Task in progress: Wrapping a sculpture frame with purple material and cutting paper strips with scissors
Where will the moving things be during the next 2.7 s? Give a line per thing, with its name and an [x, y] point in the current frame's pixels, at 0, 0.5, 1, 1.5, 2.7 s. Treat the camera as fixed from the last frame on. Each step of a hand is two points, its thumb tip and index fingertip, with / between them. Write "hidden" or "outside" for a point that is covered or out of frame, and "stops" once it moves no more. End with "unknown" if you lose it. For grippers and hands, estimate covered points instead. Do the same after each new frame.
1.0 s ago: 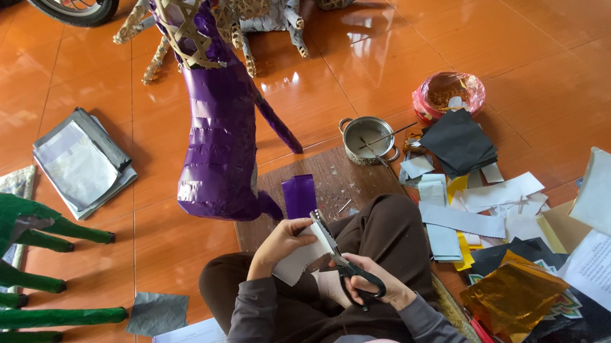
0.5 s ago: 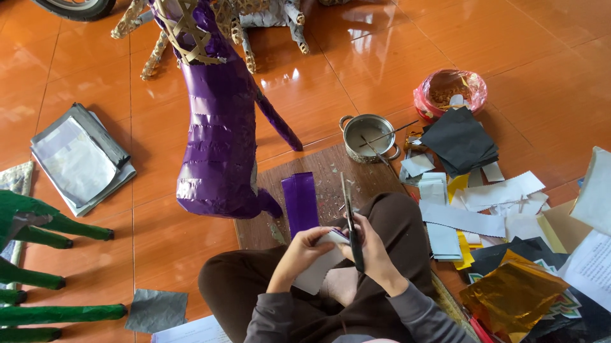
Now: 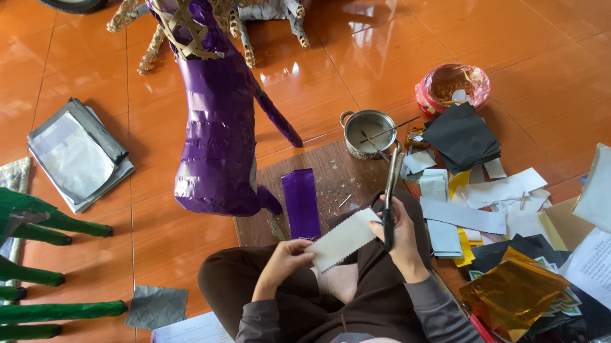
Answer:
black-handled pinking scissors: [389, 205] [310, 271] [342, 258] [350, 255] [343, 177]
white paper strip with zigzag edges: [344, 239] [320, 238] [309, 240] [306, 242] [293, 233]
left hand: [316, 256]/[317, 247] [316, 233]/[336, 233] [309, 218]/[312, 217] [312, 222]/[320, 225] [293, 215]/[291, 217]
right hand: [370, 224]/[378, 200] [334, 269]/[311, 264] [342, 289]/[334, 254] [362, 281]/[344, 253] [342, 190]/[348, 182]

